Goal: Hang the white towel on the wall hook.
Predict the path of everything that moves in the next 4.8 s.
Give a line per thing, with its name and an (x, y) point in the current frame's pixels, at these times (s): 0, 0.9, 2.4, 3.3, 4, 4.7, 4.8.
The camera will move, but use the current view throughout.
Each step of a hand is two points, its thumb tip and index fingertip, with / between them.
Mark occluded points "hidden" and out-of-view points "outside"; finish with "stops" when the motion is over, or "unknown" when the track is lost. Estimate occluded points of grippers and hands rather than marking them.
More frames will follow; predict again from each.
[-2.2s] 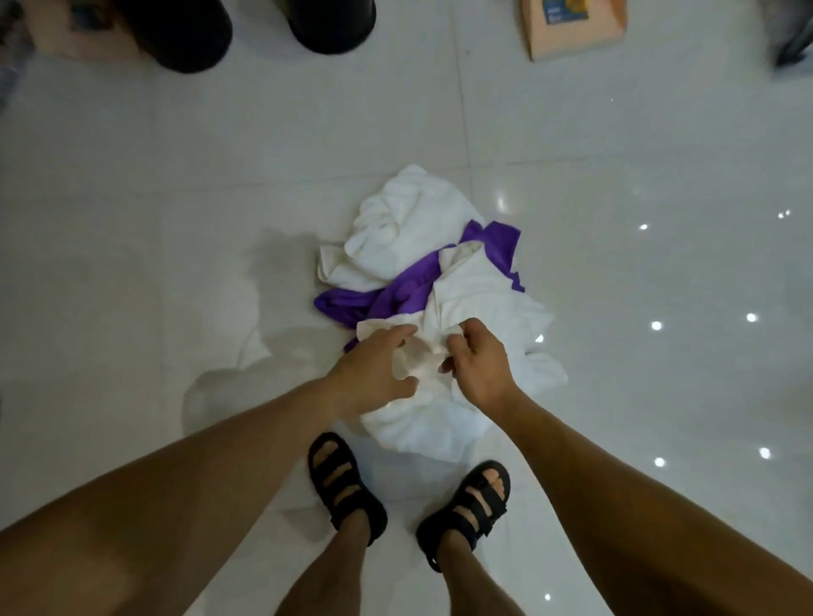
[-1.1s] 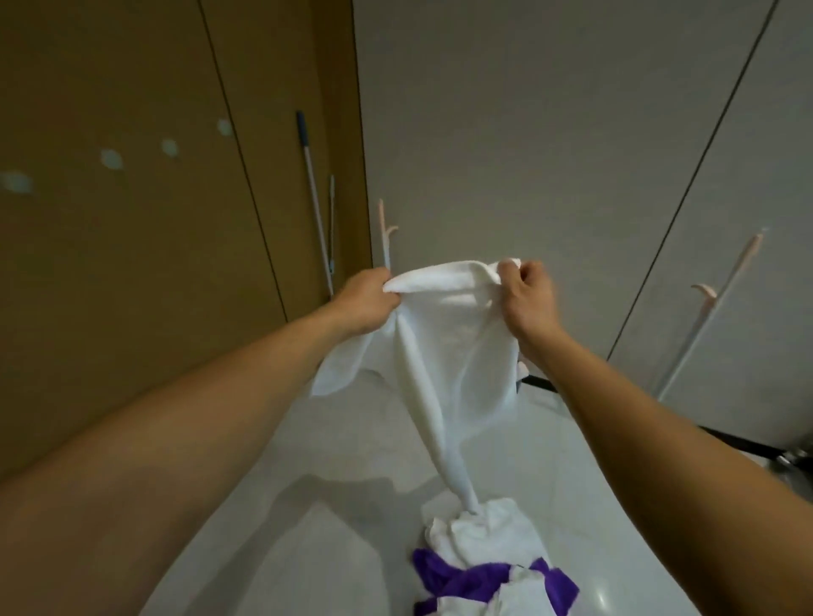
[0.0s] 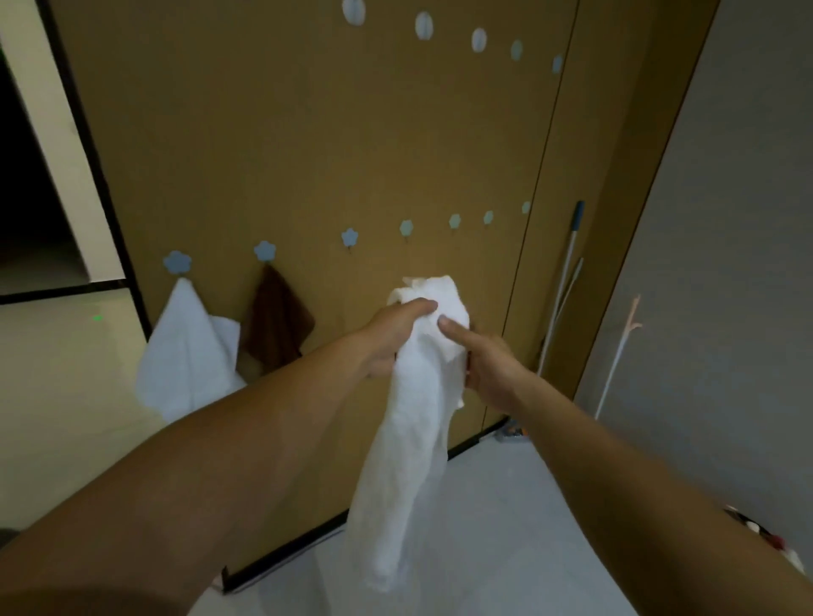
white towel: (413, 425) (379, 357) (330, 351) (341, 376) (336, 362) (300, 355) (296, 345)
left hand: (440, 309)/(438, 320) (361, 296)/(355, 298) (192, 308)/(190, 314) (266, 316)/(243, 323) (237, 300)/(228, 315) (177, 283)/(204, 277) (170, 272)/(197, 261)
right hand: (436, 319)/(436, 319) (398, 267)/(403, 287) (414, 252)/(410, 249) (422, 271)/(416, 260) (406, 278)/(412, 277) (370, 274)/(373, 267) (364, 266)/(358, 253)

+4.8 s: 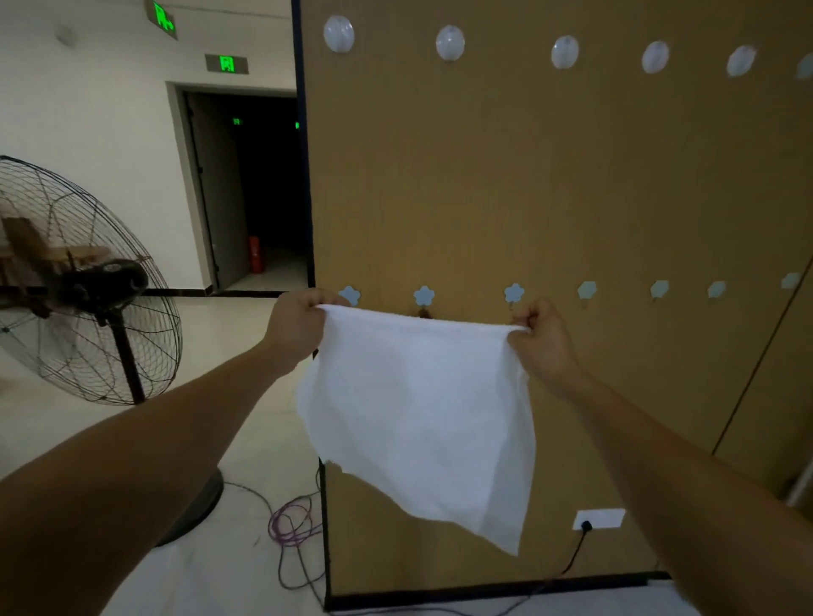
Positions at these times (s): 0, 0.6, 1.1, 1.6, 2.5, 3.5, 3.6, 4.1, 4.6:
white towel: (422, 413) (343, 398) (354, 270) (359, 184) (341, 157) (350, 172) (349, 176) (350, 174) (338, 163)
left hand: (327, 312)/(349, 307) (326, 283)/(315, 300) (322, 168)/(316, 189) (326, 56)/(315, 67) (321, 52)/(299, 40) (333, 83)/(326, 82) (329, 85)/(325, 94) (341, 114)/(323, 100) (337, 152)/(312, 109)
right hand: (519, 336)/(514, 320) (402, 279)/(424, 296) (367, 185)/(390, 188) (369, 54)/(378, 70) (358, 46)/(369, 47) (350, 87)/(353, 82) (347, 92)/(355, 86) (351, 120)/(372, 94) (367, 159)/(409, 139)

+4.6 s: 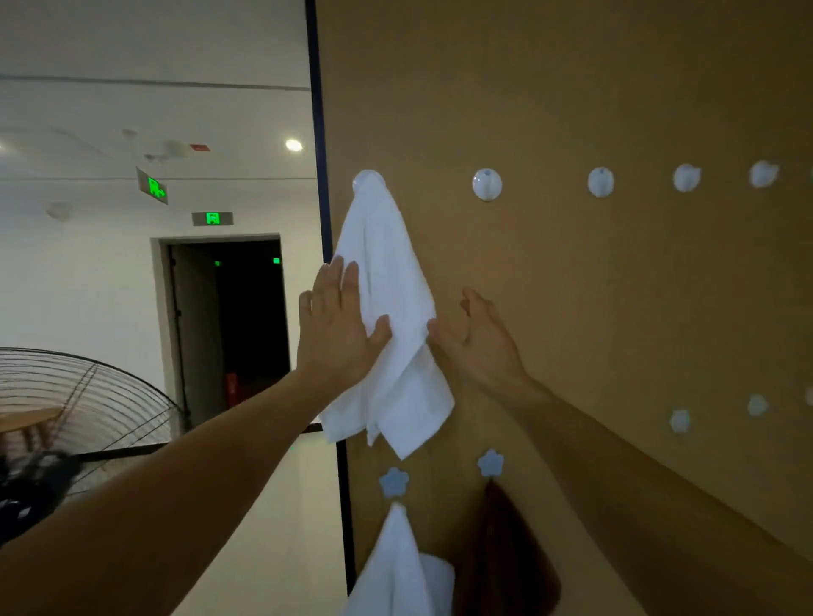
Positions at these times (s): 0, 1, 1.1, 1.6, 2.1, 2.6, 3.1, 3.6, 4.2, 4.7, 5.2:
white towel: (387, 324) hidden hidden hidden hidden hidden hidden hidden hidden (501, 372) (501, 372)

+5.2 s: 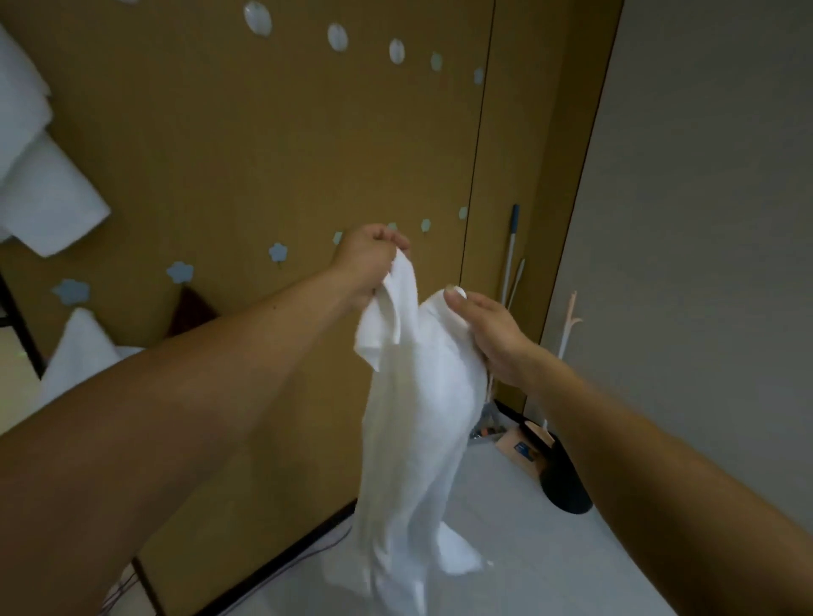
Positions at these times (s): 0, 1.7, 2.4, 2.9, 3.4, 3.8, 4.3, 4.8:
white towel: (417, 419) (369, 347) (369, 356) (369, 361) (374, 370) (378, 363) (367, 355) (349, 341)
left hand: (386, 262)/(409, 247) (268, 278)/(277, 273) unknown
right hand: (439, 291)/(435, 304) (423, 254)/(417, 257) unknown

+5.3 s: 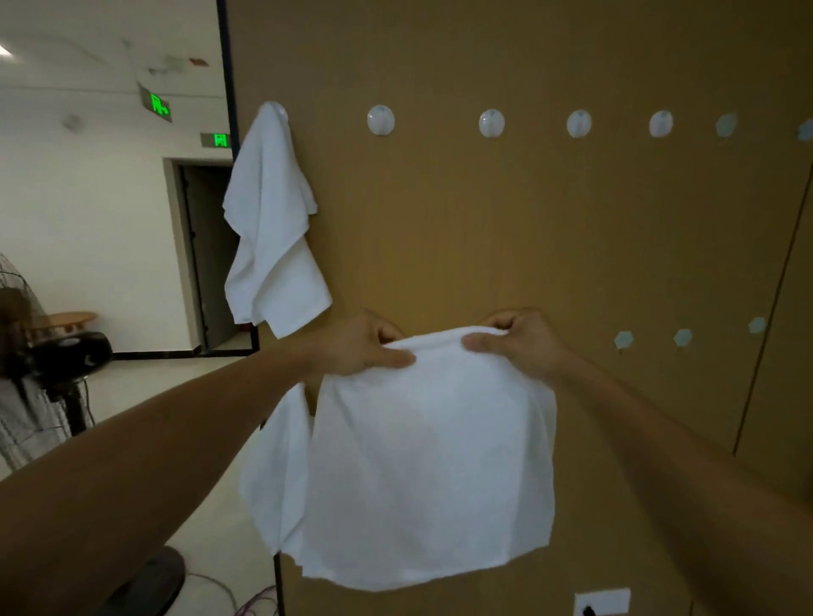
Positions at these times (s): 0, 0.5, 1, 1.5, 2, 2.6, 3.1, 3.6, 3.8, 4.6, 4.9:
white towel: (432, 457) (387, 313) (386, 234) (384, 239) (386, 228) (387, 240) (388, 243) (389, 246) (393, 245) (383, 244) (383, 244)
left hand: (420, 356)/(409, 362) (375, 192)/(370, 211) (366, 101)/(358, 121) (375, 130)/(369, 145) (385, 136)/(372, 150) (380, 167)/(380, 161) (374, 199)/(362, 193) (378, 176)/(374, 168) (373, 189)/(366, 178) (447, 358)/(447, 310) (619, 589)/(614, 505)
right hand: (462, 342)/(475, 345) (407, 204)/(427, 218) (398, 99)/(405, 110) (399, 132)/(408, 135) (389, 137)/(397, 130) (393, 159)/(393, 153) (416, 226)/(422, 229) (384, 174)/(389, 165) (395, 179)/(401, 184) (476, 360)/(506, 342) outside

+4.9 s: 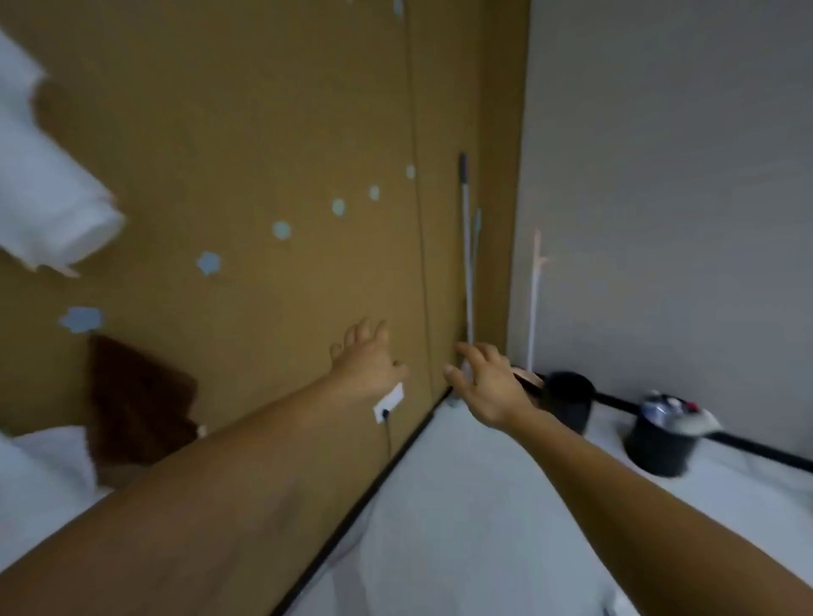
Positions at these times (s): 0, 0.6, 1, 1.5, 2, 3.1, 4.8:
white towel: hidden outside outside outside outside (698, 421) (387, 382)
left hand: (403, 361)/(382, 317) outside/(771, 560) outside outside outside (722, 288)/(744, 303) (297, 289)/(293, 294)
right hand: (448, 366)/(460, 343) outside outside outside outside outside/(806, 384) (476, 336)/(473, 341)

